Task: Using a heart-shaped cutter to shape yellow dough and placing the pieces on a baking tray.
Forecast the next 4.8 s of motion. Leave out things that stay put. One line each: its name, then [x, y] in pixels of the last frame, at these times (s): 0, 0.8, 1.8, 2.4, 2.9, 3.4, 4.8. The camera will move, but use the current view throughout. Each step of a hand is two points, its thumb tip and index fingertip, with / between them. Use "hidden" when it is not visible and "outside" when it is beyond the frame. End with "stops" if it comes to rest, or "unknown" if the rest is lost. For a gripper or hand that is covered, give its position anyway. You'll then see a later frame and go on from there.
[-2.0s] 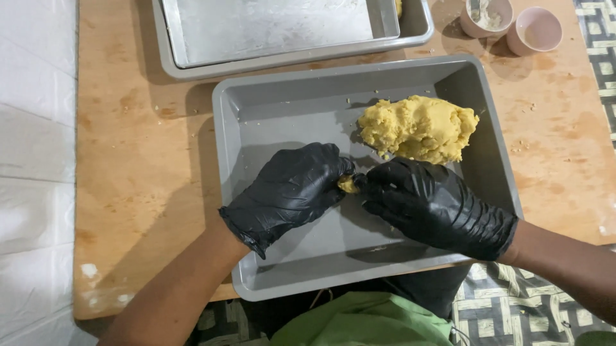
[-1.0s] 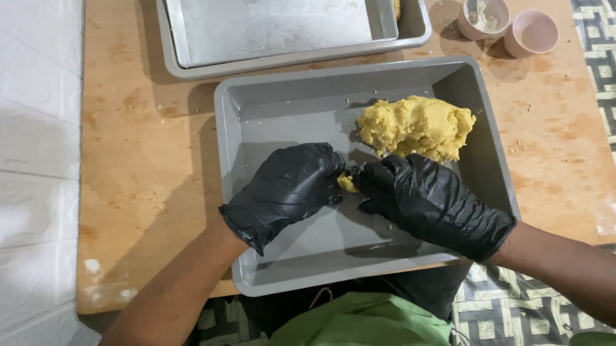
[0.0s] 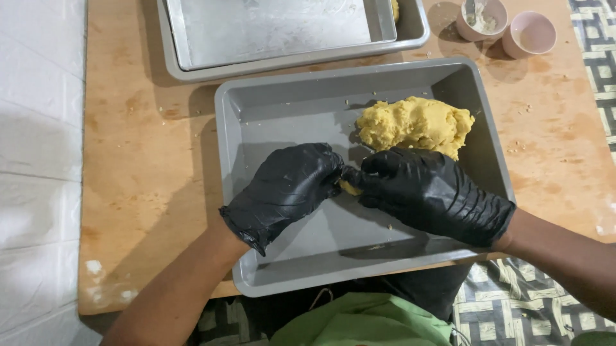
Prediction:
small yellow dough cookie: [349, 186] [349, 185] [349, 186] [349, 186] [350, 191] [345, 173] [345, 187]
left hand: [343, 181]/[339, 160] [339, 192]/[330, 168] [349, 201]/[331, 167] [345, 206]/[345, 164] [334, 192]/[345, 178] [331, 176]/[341, 160] [334, 186]/[321, 153]
right hand: [357, 201]/[350, 179] [358, 196]/[347, 170] [354, 173]/[349, 159] [370, 184]/[362, 155] [353, 205]/[361, 180] [356, 189]/[352, 182] [349, 201]/[337, 169]

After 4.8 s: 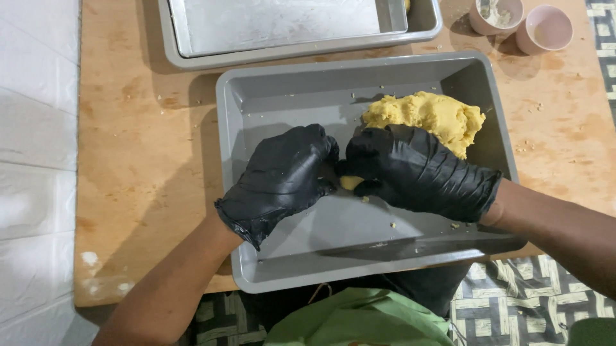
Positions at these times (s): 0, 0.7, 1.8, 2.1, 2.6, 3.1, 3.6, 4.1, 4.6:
left hand: [340, 181]/[327, 147] [351, 185]/[348, 168] [334, 164]/[342, 135] [338, 182]/[342, 158] [360, 186]/[357, 151] [357, 181]/[342, 126] [349, 176]/[355, 149] [348, 173]/[352, 172] [350, 172]/[363, 167]
right hand: [355, 196]/[343, 163] [374, 187]/[355, 168] [362, 192]/[357, 172] [358, 207]/[346, 169] [373, 188]/[372, 160] [344, 173]/[347, 165] [377, 162]/[361, 151] [382, 187]/[357, 174] [383, 197]/[361, 184]

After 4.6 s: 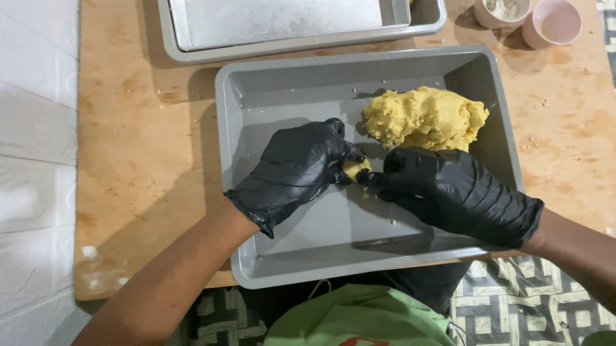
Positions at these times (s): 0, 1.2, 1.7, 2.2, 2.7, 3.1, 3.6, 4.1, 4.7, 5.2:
left hand: [349, 169]/[363, 164] [347, 168]/[353, 140] [357, 220]/[360, 144] [360, 237]/[356, 152] [356, 228]/[351, 149] [354, 227]/[349, 151] [354, 230]/[351, 152] [355, 232]/[345, 151] stops
right hand: [382, 195]/[359, 182] [399, 176]/[401, 178] [409, 169]/[388, 151] [412, 178]/[372, 149] [401, 188]/[373, 155] [391, 197]/[371, 158] [381, 210]/[364, 173] [378, 220]/[354, 175] [372, 222]/[356, 160] [369, 219]/[357, 157]

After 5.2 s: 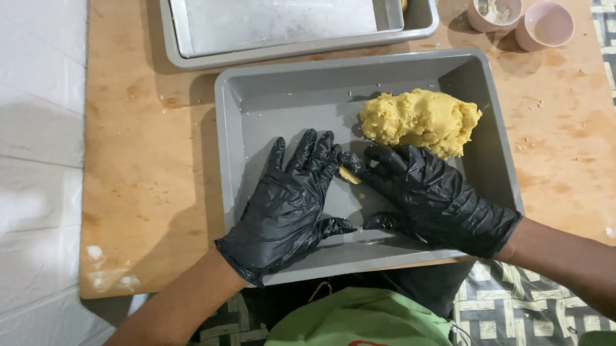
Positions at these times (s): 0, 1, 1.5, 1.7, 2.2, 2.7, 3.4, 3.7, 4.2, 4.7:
left hand: [352, 224]/[337, 146] [342, 178]/[350, 147] [346, 170]/[347, 139] [345, 164]/[345, 137] [341, 163]/[351, 149] [344, 157]/[344, 160] [338, 162]/[350, 151] [340, 169]/[350, 152] [346, 175]/[352, 147] [350, 178]/[353, 142]
right hand: [364, 215]/[351, 154] [365, 181]/[358, 160] [399, 163]/[385, 145] [395, 159]/[389, 150] [391, 169]/[387, 167] [361, 187]/[358, 176] [361, 187]/[371, 175] stops

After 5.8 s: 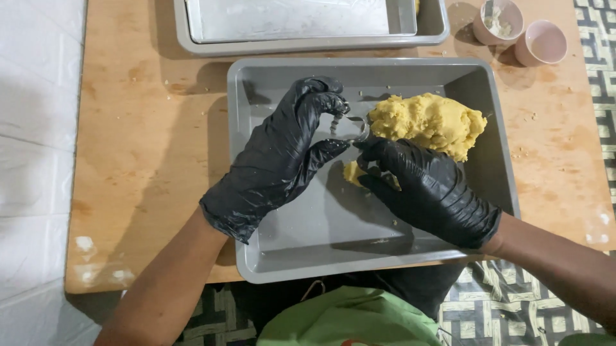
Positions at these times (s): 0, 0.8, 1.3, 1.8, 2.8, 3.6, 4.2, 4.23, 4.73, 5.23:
metal heart-shaped cutter: [349, 128] [355, 141] [354, 138] [351, 135] [294, 118] [306, 132] [307, 134] [306, 133] [345, 164] [366, 169]
small yellow dough cookie: [354, 172] [356, 177] [354, 187] [352, 188] outside outside outside stops
left hand: [345, 141]/[341, 93] [352, 151]/[349, 109] [341, 147]/[342, 100] [338, 146]/[337, 96] [290, 133]/[273, 78] [297, 148]/[287, 88] [301, 147]/[285, 93] [302, 148]/[285, 93] [346, 170]/[335, 146] [356, 177]/[367, 139]
right hand: [365, 174]/[363, 148] [356, 183]/[354, 143] [353, 194]/[340, 161] [352, 192]/[335, 157] outside outside outside outside [412, 113]/[423, 111] [434, 163]/[412, 142]

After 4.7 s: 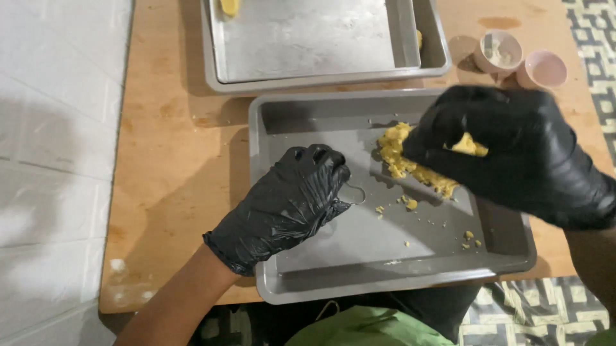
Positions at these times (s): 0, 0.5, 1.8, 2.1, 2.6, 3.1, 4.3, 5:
metal heart-shaped cutter: [347, 194] [368, 196] [359, 200] [357, 202] [354, 196] [359, 197] [361, 199] [364, 199]
small clump of yellow dough scraps: [411, 204] [411, 204] [380, 184] [378, 190] [375, 201] [401, 202] [390, 198] [457, 245]
left hand: [349, 200]/[337, 178] [359, 204]/[367, 169] [354, 200]/[354, 180] [353, 206]/[358, 173] [349, 200]/[353, 167] [362, 193]/[352, 177] [359, 198]/[356, 183] [365, 197]/[356, 189]
right hand: [403, 150]/[414, 148] [433, 187]/[409, 169] [389, 189]/[386, 165] [404, 198]/[402, 186] [382, 218]/[382, 205] [417, 212]/[405, 198] [411, 213]/[400, 197] [477, 244]/[461, 236]

